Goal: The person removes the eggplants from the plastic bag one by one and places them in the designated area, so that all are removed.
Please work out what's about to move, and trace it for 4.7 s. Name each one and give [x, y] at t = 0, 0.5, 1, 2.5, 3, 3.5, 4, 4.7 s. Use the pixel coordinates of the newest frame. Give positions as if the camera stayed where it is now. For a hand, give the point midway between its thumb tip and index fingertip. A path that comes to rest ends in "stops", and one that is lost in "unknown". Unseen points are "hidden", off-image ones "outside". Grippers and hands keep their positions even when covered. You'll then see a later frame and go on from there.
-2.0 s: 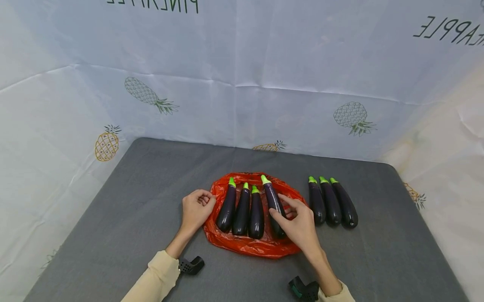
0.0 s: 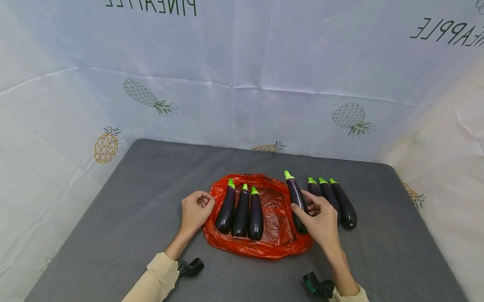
dark purple eggplant: [297, 202] [302, 200] [314, 195] [352, 192] [359, 194] [362, 200] [358, 200] [355, 200]
right hand: [298, 201] [306, 198] [319, 194] [359, 190] [367, 192] [369, 198] [365, 200] [363, 201]

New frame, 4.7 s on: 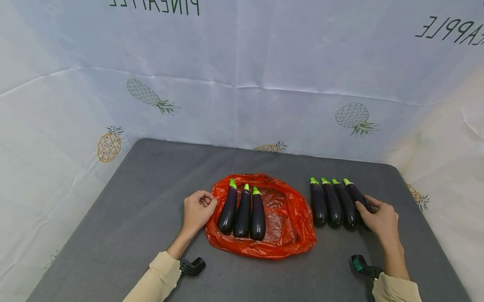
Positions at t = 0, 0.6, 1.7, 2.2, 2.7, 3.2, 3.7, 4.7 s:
right hand: [366, 202] [370, 198] [339, 192] [325, 192] [312, 194] [300, 196] [285, 202] [265, 209]

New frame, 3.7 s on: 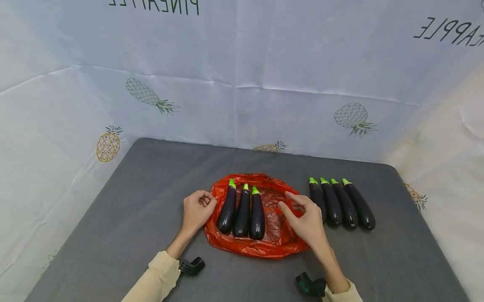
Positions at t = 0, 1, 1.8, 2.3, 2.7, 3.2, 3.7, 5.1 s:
dark purple eggplant: [257, 215] [257, 215] [257, 214] [256, 214] [256, 214] [258, 214] [259, 213] [282, 202]
right hand: [284, 201] [264, 208] [258, 211] [256, 212] [257, 212] [258, 211] [259, 211] [284, 200]

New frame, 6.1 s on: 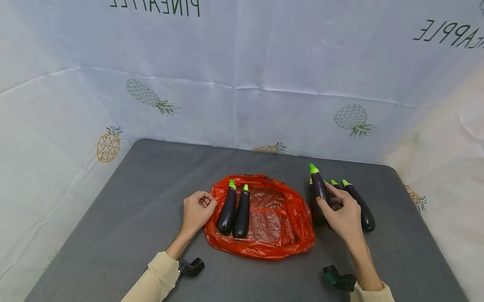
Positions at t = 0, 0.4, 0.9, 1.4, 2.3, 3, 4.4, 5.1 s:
dark purple eggplant: [320, 193] [337, 192] [361, 193] [375, 195] [371, 200] [370, 200] [373, 205] [373, 205]
right hand: [324, 192] [344, 192] [369, 193] [385, 193] [382, 201] [378, 203] [374, 193] [346, 188]

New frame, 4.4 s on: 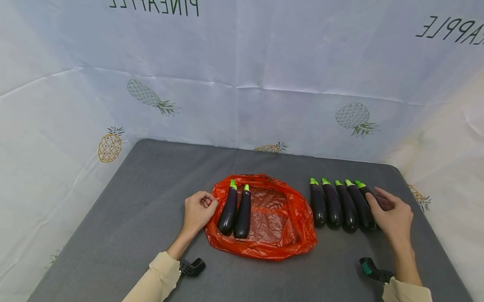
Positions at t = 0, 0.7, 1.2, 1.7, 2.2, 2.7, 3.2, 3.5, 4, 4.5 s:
dark purple eggplant: [244, 213] [244, 213] [244, 213] [244, 213] [244, 213] [244, 213] [244, 212] [244, 212] [247, 211] [258, 207]
right hand: [376, 193] [348, 188] [326, 188] [303, 191] [273, 198] [252, 206] [245, 209] [245, 210] [248, 208] [260, 201]

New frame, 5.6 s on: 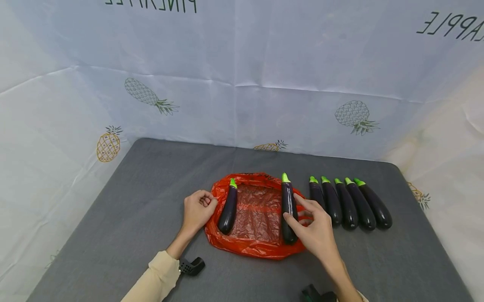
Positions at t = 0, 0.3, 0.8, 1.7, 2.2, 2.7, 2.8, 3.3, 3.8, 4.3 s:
dark purple eggplant: [289, 210] [299, 215] [320, 236] [335, 261] [334, 260] [333, 257] [333, 257] [332, 255] stops
right hand: [290, 206] [301, 213] [320, 234] [336, 259] [336, 257] [335, 253] [334, 252] [334, 249] [328, 246] [329, 248]

